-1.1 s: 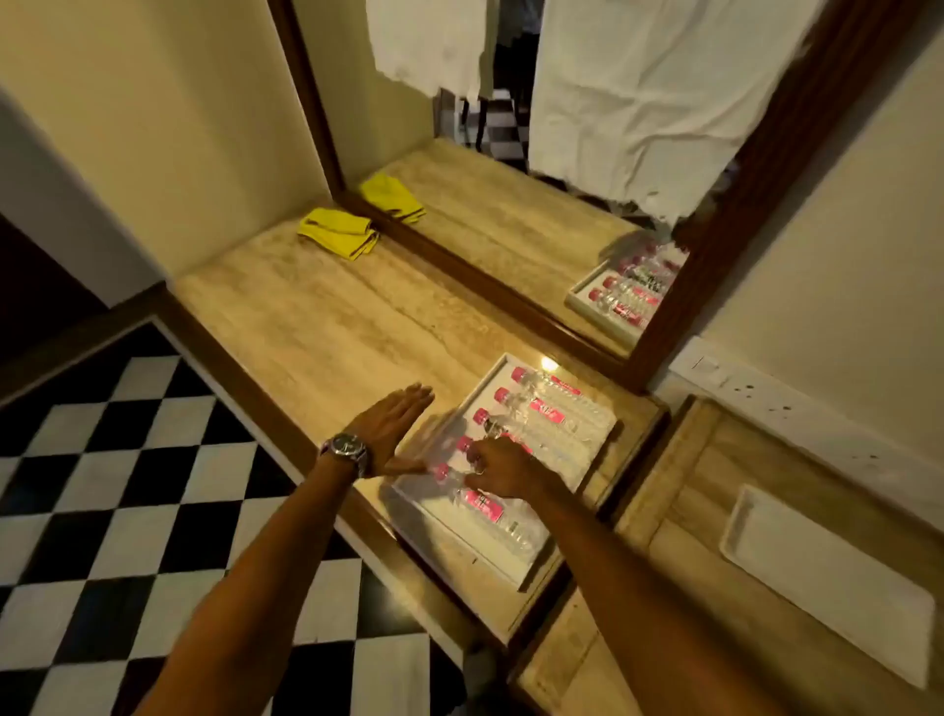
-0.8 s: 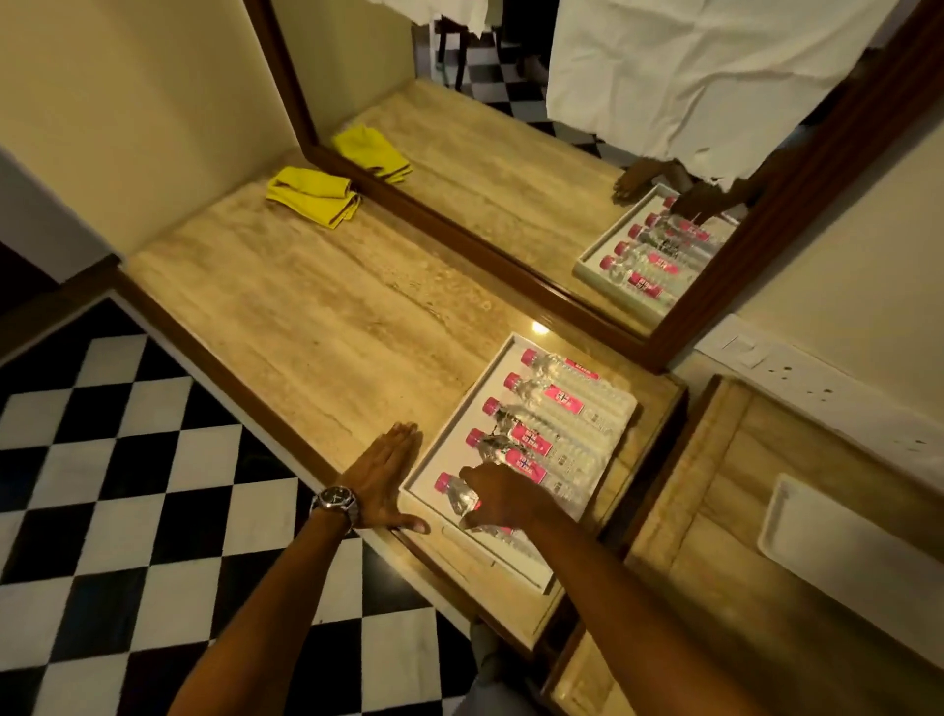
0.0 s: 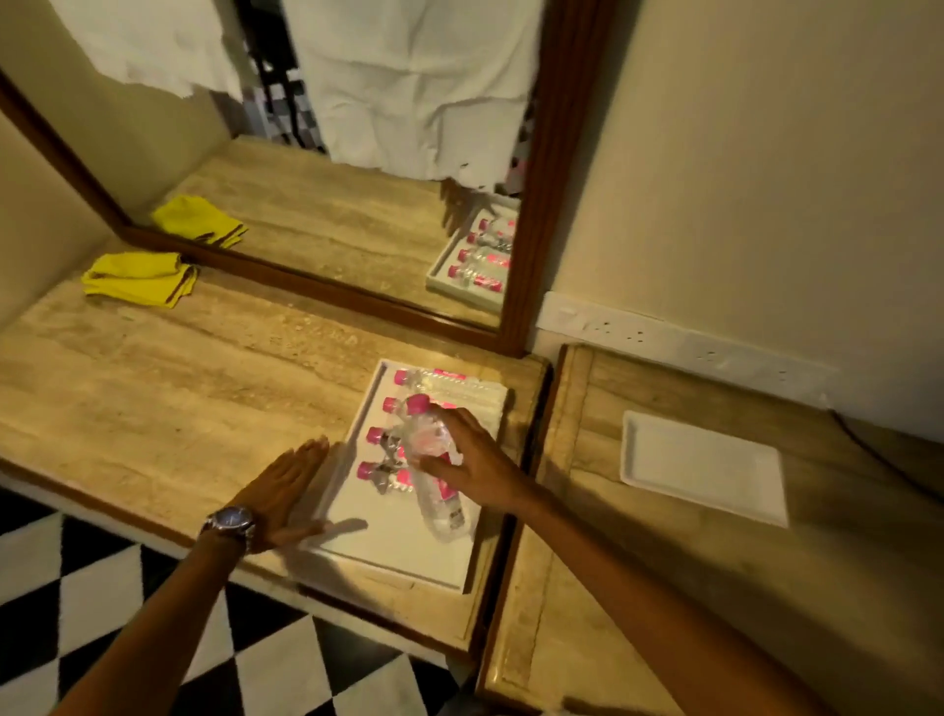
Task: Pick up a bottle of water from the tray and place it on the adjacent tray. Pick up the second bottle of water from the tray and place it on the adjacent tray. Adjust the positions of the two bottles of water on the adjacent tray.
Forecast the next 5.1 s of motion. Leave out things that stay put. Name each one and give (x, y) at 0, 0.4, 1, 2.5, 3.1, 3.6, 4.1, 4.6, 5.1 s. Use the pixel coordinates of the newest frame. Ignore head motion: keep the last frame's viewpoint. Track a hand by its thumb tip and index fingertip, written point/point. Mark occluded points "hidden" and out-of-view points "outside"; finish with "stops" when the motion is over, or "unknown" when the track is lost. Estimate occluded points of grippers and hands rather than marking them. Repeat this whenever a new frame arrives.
clear water bottle with pink cap: (437, 469) (667, 411) (694, 426) (691, 436) stops
clear water bottle with pink cap: (401, 478) (401, 478) (401, 478) (411, 484) (404, 485) (529, 453) (828, 437) (805, 444) (796, 454)
left hand: (334, 522)/(322, 440) (579, 478)/(561, 416) (663, 495)/(628, 414) (326, 554)/(294, 470) (334, 555)/(311, 459) (498, 497)/(478, 427) (652, 510)/(626, 409) (661, 505)/(614, 415) (657, 503)/(617, 419)
right hand: (416, 456)/(425, 403) (650, 404)/(687, 365) (673, 435)/(712, 397) (371, 500)/(377, 469) (366, 498)/(369, 455) (498, 432)/(515, 381) (835, 406)/(870, 357) (797, 431)/(838, 403) (782, 450)/(825, 417)

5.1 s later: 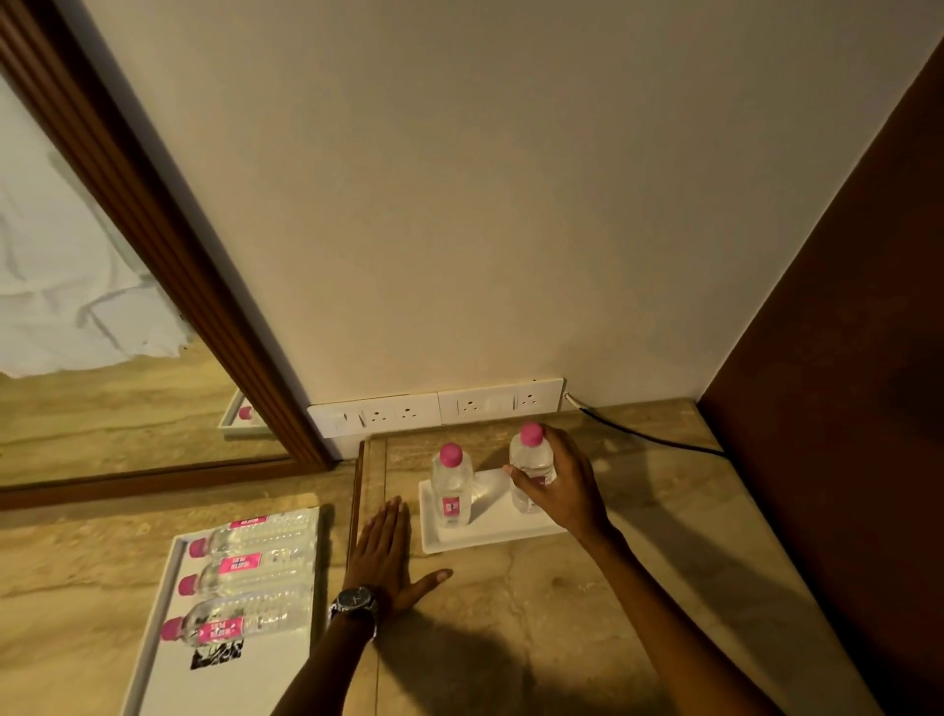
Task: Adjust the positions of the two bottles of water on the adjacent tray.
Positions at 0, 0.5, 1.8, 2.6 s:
left hand: (449, 566)/(400, 500) (468, 548)/(426, 481) (473, 522)/(437, 485) (482, 513)/(412, 455)
right hand: (506, 474)/(528, 432) (513, 514)/(541, 462) (516, 517)/(545, 476) (501, 503)/(545, 440)

